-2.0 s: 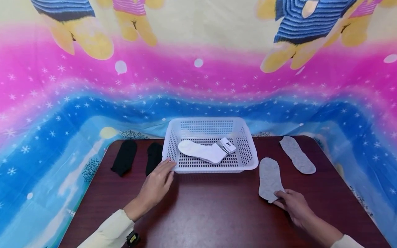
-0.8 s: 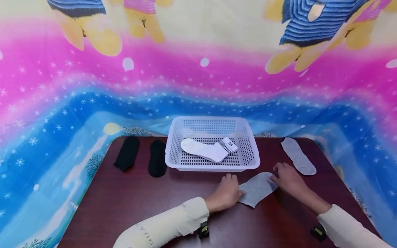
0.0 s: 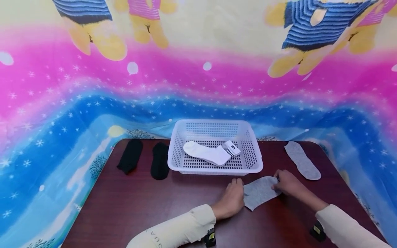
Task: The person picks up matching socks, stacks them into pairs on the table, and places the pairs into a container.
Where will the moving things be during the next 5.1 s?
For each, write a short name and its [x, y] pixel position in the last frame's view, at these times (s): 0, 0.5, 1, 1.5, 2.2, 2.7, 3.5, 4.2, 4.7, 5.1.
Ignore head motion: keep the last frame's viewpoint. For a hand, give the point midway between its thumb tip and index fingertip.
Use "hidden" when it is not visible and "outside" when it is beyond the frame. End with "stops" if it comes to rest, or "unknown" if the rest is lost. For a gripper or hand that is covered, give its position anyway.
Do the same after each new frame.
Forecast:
gray ankle sock: [261, 192] [250, 194] [230, 195] [218, 201] [218, 202] [218, 195] [221, 194] [220, 194] [221, 194] [223, 199]
left hand: [243, 192] [236, 189] [211, 188] [199, 192] [198, 193] [199, 186] [208, 195] [204, 202] [206, 199] [208, 194]
right hand: [276, 184] [266, 187] [254, 193] [243, 200] [243, 202] [244, 195] [240, 195] [239, 202] [241, 199] [244, 195]

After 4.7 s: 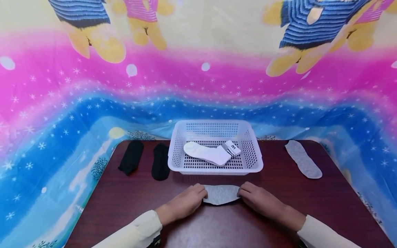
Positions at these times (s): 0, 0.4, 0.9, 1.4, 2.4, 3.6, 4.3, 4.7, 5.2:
gray ankle sock: [221, 194] [223, 198] [221, 197] [221, 197] [218, 198] [217, 196] [229, 199] [230, 196] [223, 196]
left hand: [207, 199] [208, 194] [203, 188] [200, 192] [199, 195] [214, 192] [216, 184] [218, 186] [205, 188]
right hand: [241, 199] [244, 194] [242, 190] [242, 190] [229, 191] [221, 189] [230, 188] [232, 183] [241, 187]

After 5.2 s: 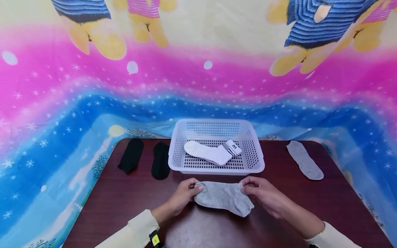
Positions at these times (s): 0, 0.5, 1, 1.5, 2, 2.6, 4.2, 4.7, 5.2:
gray ankle sock: [223, 197] [224, 198] [222, 197] [221, 197] [220, 198] [219, 198] [216, 193] stops
left hand: [205, 188] [203, 191] [200, 193] [198, 192] [198, 194] [197, 193] [180, 165] stops
right hand: [242, 188] [244, 190] [240, 187] [240, 186] [240, 187] [241, 187] [318, 169] [318, 175] unknown

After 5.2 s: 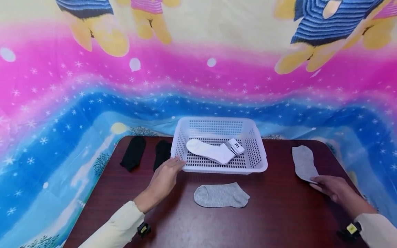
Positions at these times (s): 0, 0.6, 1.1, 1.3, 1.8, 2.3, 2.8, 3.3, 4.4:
gray ankle sock: [303, 165] [298, 171] [292, 179] [285, 183] [282, 183] [285, 183] [288, 183] [286, 186] [238, 196]
left hand: [183, 166] [183, 166] [187, 166] [196, 167] [249, 192] [271, 189] [276, 193] [270, 192] [217, 191]

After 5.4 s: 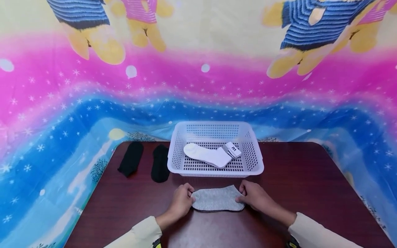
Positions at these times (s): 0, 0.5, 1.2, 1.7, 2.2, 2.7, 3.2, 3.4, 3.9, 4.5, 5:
gray ankle sock: [218, 199] [217, 199] [219, 200] [220, 202] [225, 209] [222, 185] [216, 156] [216, 149] [214, 140] [214, 150] [214, 152]
left hand: [196, 197] [198, 198] [199, 199] [200, 201] [201, 202] [195, 175] [193, 151] [193, 144] [196, 136] [196, 146] [195, 148]
right hand: [241, 197] [239, 197] [241, 200] [242, 201] [248, 211] [246, 182] [241, 153] [240, 146] [235, 138] [233, 149] [236, 152]

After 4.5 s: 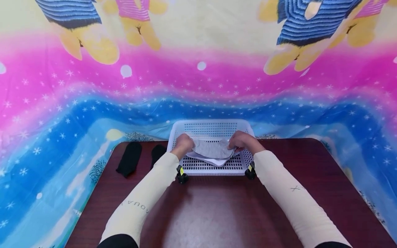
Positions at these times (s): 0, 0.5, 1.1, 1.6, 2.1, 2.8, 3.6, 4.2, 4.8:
black ankle sock: [157, 153] [157, 153] [157, 153] [157, 153] [153, 159] [154, 160] [155, 173] [163, 190] [186, 202]
left hand: [194, 145] [193, 147] [187, 140] [160, 152] [158, 173] [161, 178] [170, 188] [188, 203] [216, 209]
right hand: [231, 147] [235, 150] [237, 149] [243, 151] [256, 172] stops

